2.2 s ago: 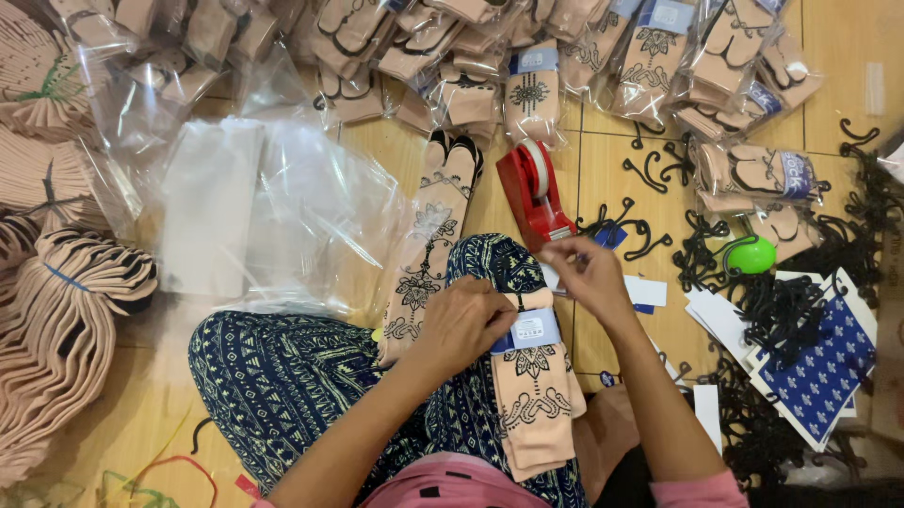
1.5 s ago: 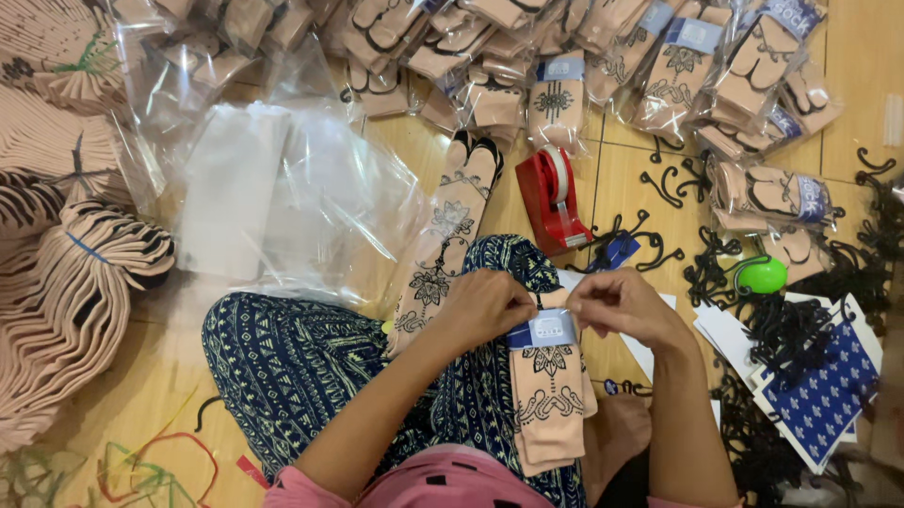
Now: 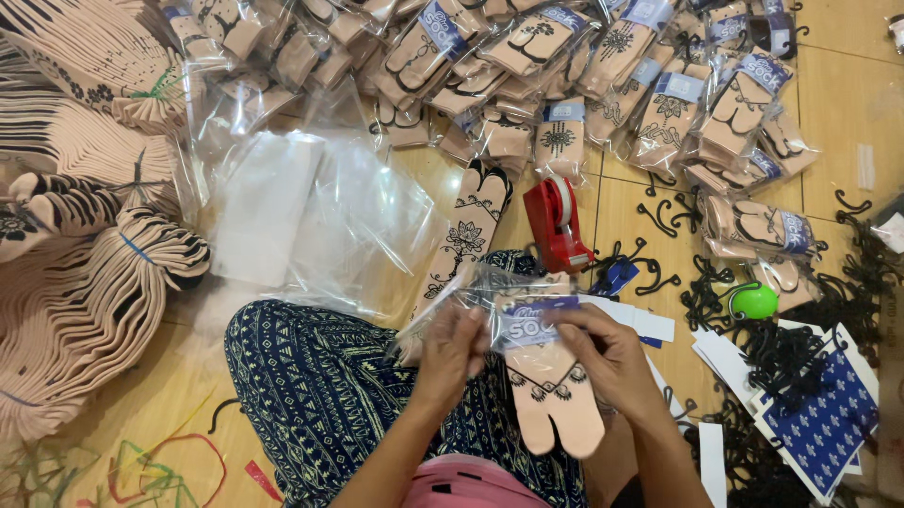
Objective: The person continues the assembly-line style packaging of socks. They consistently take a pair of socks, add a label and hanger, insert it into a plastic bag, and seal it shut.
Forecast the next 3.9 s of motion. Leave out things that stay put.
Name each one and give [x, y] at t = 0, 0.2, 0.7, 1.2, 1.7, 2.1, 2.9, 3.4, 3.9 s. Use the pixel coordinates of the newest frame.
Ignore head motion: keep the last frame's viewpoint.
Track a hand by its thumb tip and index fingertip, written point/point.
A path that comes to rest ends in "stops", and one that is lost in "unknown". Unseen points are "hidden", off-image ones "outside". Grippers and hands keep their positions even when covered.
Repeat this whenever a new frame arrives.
beige patterned sock pair: [548, 367] [616, 397] [589, 403] [539, 354] [523, 328] [473, 280] [548, 404] [545, 404] [551, 411]
clear plastic bag: [473, 310] [453, 308] [518, 332] [500, 293] [493, 275] [478, 280] [548, 399] [544, 398] [551, 406]
blue and white paper label: [534, 320] [596, 364] [559, 379] [524, 311] [500, 277] [437, 269] [540, 377] [539, 380] [535, 390]
black plastic hanger: hidden [568, 303] [514, 322] [503, 272] hidden hidden [534, 322] [526, 321] [514, 340]
left hand: [474, 310]/[478, 326] [435, 291]/[436, 302] [479, 316]/[495, 319] [501, 305]/[440, 250] [523, 329]/[509, 320] [505, 314]/[501, 308] [527, 331]/[522, 315] [515, 318]/[507, 300] [514, 349]/[505, 335]
right hand: [563, 328]/[544, 319] [621, 348]/[604, 292] [579, 357]/[570, 286] [539, 341]/[546, 346] [531, 344]/[579, 282] [566, 314]/[551, 292] [538, 300]/[554, 280] [548, 325]/[563, 298] [524, 329]/[548, 307]

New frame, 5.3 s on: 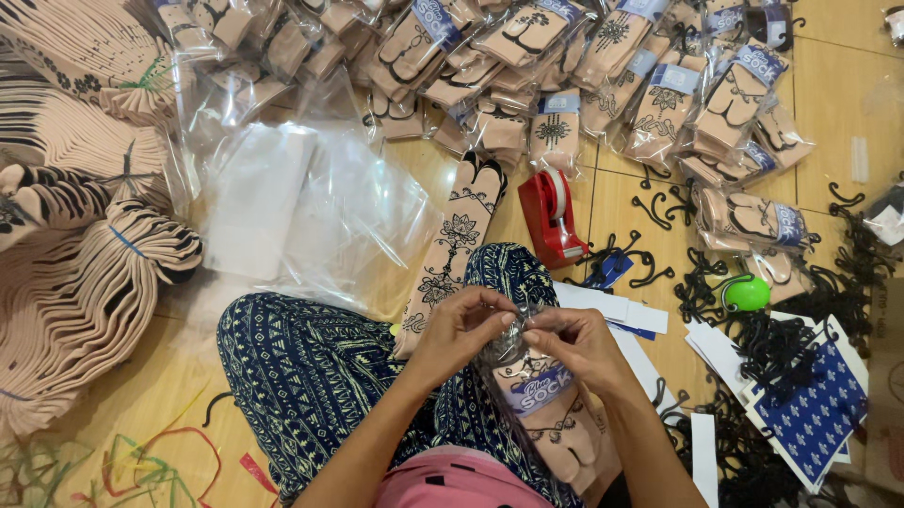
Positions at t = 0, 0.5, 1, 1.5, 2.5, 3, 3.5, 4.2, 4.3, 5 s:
beige patterned sock pair: [551, 409] [551, 416] [507, 296] [549, 333] [523, 270] [526, 289] [731, 102] stops
beige patterned sock pair: [452, 251] [452, 251] [452, 251] [452, 251] [452, 251] [452, 251] [463, 221] [440, 237] [429, 256] [516, 302]
clear plastic bag: [551, 404] [551, 410] [511, 299] [549, 333] [523, 274] [528, 293] [731, 102] stops
blue and white paper label: [541, 389] [535, 391] [457, 272] [534, 399] [526, 227] [542, 245] [680, 77] [755, 56] stops
black plastic hanger: [516, 333] [510, 329] [408, 252] hidden hidden hidden hidden hidden hidden hidden
left hand: [516, 318]/[514, 308] [521, 343]/[507, 329] [392, 241]/[389, 250] [540, 306]/[532, 262] [505, 289]/[501, 312] [509, 279]/[505, 307] [444, 293]/[433, 268] [410, 230]/[460, 253] [434, 255]/[440, 263] [497, 289]/[486, 280]
right hand: [524, 336]/[521, 327] [519, 334]/[522, 330] [620, 294]/[607, 314] [609, 282]/[604, 271] [566, 281]/[574, 290] [559, 276]/[581, 278] [707, 123]/[793, 118] [461, 227]/[460, 232] [438, 295]/[452, 299] [516, 352]/[531, 332]

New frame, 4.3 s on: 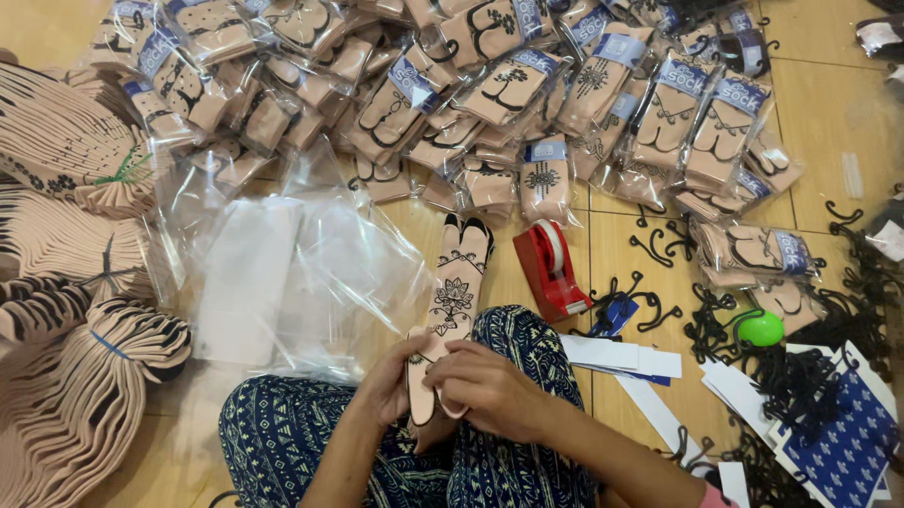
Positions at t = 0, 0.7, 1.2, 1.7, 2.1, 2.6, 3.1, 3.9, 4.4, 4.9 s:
beige patterned sock pair: [429, 381] [516, 398] [520, 399] [528, 407] [528, 415] [538, 443] [540, 469] [549, 467] [551, 467] [556, 458]
blue and white paper label: [621, 357] [621, 357] [621, 357] [621, 357] [621, 357] [621, 357] [615, 359] [578, 411] [547, 419] [552, 405]
black plastic hanger: hidden hidden [640, 294] [548, 326] [531, 344] [508, 389] [515, 377] [532, 372] [537, 372] hidden
left hand: [433, 338]/[440, 343] [503, 365]/[490, 357] [511, 359]/[505, 358] [523, 363]/[506, 385] [518, 368]/[529, 396] [515, 466]/[509, 383] [516, 403]/[505, 387] [477, 407]/[484, 382] [528, 399]/[521, 397] [537, 390]/[525, 393]
right hand: [442, 395]/[457, 402] [531, 436]/[544, 416] [639, 304]/[649, 300] [574, 324]/[543, 317] [543, 360]/[523, 331] [590, 361]/[592, 347] [602, 367]/[605, 348] [585, 399]/[580, 389] [566, 410]/[558, 409] [569, 301]/[580, 292]

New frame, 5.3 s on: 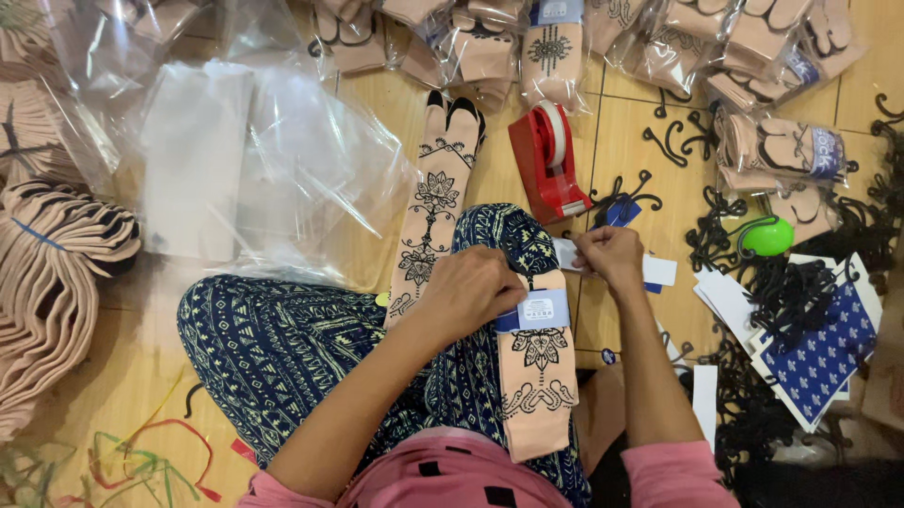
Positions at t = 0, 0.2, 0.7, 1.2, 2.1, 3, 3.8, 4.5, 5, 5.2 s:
beige patterned sock pair: [535, 364] [538, 366] [552, 354] [544, 328] [531, 330] [610, 415] [525, 332] [447, 269] [549, 394] [536, 409]
clear plastic bag: hidden hidden [330, 158] [344, 164] [519, 310] [408, 313] [464, 253] [446, 279] [548, 405] [535, 418]
blue and white paper label: [534, 310] [533, 309] [536, 306] [538, 308] [527, 284] [575, 383] [507, 287] [405, 251] [539, 382] [525, 402]
left hand: [520, 292]/[511, 297] [521, 289]/[508, 298] [425, 211]/[400, 206] [347, 188]/[340, 185] [475, 336]/[474, 354] [397, 293]/[411, 320] [497, 277]/[478, 254] [493, 325]/[478, 322] [521, 312]/[511, 291] [519, 339]/[507, 318]
right hand: [577, 244]/[573, 247] [559, 304]/[555, 301] [552, 304]/[565, 294] [527, 321]/[546, 285] [534, 328]/[533, 314] [592, 357]/[567, 299] [529, 348]/[537, 317] [564, 282]/[550, 279] [528, 282]/[533, 271] [512, 312]/[525, 298]

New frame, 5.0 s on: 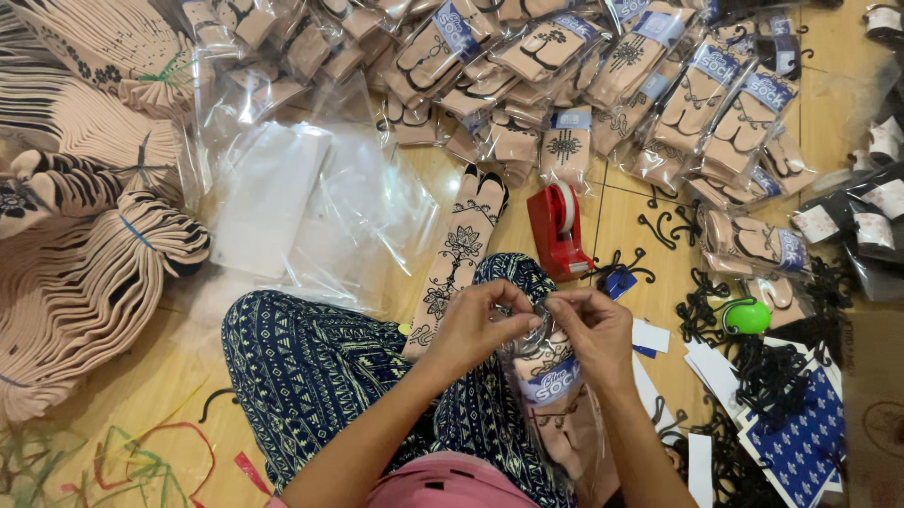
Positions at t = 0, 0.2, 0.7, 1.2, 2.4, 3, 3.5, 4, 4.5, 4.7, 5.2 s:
beige patterned sock pair: [557, 395] [542, 410] [534, 380] [546, 365] [528, 286] [537, 294] [750, 71] [755, 121] stops
beige patterned sock pair: [458, 261] [458, 261] [458, 261] [458, 261] [458, 261] [458, 261] [462, 249] [454, 249] [529, 347] [531, 341] [540, 352]
beige patterned socks: hidden hidden hidden hidden hidden hidden hidden hidden [511, 232] [518, 224] [547, 263]
clear plastic bag: [557, 395] [542, 407] [534, 380] [567, 375] [530, 290] [538, 298] [750, 71] [755, 121] stops
blue and white paper label: [549, 380] [533, 397] [529, 363] hidden [530, 242] [542, 252] [771, 27] [774, 92] stops
left hand: [537, 322]/[530, 306] [533, 349]/[522, 337] [491, 299]/[494, 296] [547, 364]/[515, 261] [516, 300]/[511, 319] [516, 290]/[514, 309] [435, 310]/[438, 275] [456, 333]/[443, 325] [523, 452]/[518, 439] [529, 448]/[531, 432] [497, 314]/[531, 311]
right hand: [543, 302]/[548, 294] [529, 323]/[541, 313] [577, 318]/[584, 284] [626, 323]/[620, 346] [580, 290]/[583, 297] [561, 292]/[573, 285] [644, 132]/[699, 131] [456, 211]/[460, 184] [542, 243]/[542, 229] [547, 222]/[547, 211] [561, 259]/[572, 262]

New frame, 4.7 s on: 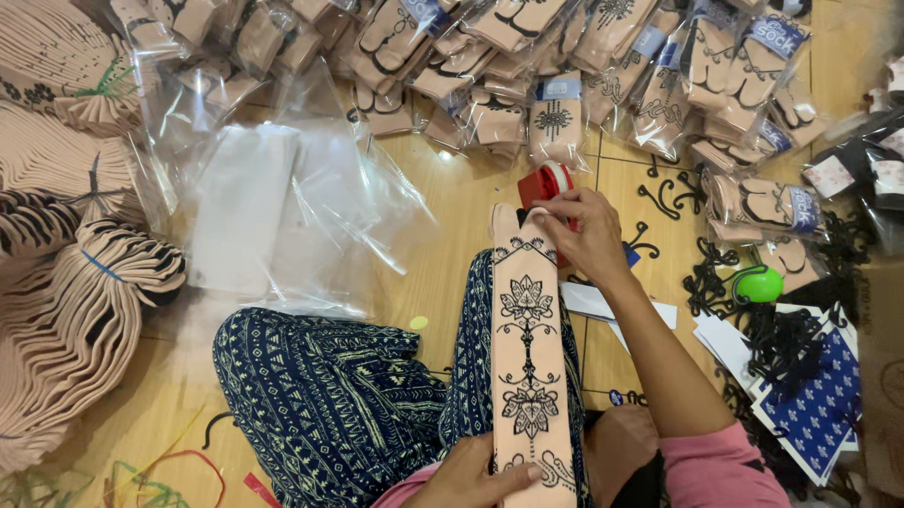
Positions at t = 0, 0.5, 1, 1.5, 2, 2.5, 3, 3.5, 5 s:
beige patterned sock pair: [530, 353] [537, 372] [544, 353] [544, 387] [548, 397] [553, 419] [555, 371] [552, 410] [546, 408]
beige patterned socks: [504, 226] [539, 275] stops
blue and white paper label: [593, 302] [593, 302] [593, 302] [593, 302] [593, 302] [593, 302] [593, 302] [621, 309] [593, 348]
black plastic hanger: hidden hidden [661, 246] [638, 230] [554, 286] [528, 313] [536, 313] [543, 314] [542, 306]
left hand: [536, 469]/[537, 444] [488, 341]/[527, 323] [523, 331]/[542, 308] [552, 341]/[534, 334] [565, 327]/[539, 358] [576, 333]/[546, 371] [593, 395]/[526, 306] [534, 392]/[532, 332] [483, 342]/[486, 323]
right hand: [537, 216]/[536, 204] [554, 262]/[567, 266] [547, 359]/[557, 346] [635, 265]/[630, 244] [562, 302]/[555, 286] [569, 324]/[541, 320] [583, 333]/[606, 277] [593, 322]/[597, 279] [596, 342]/[592, 323]

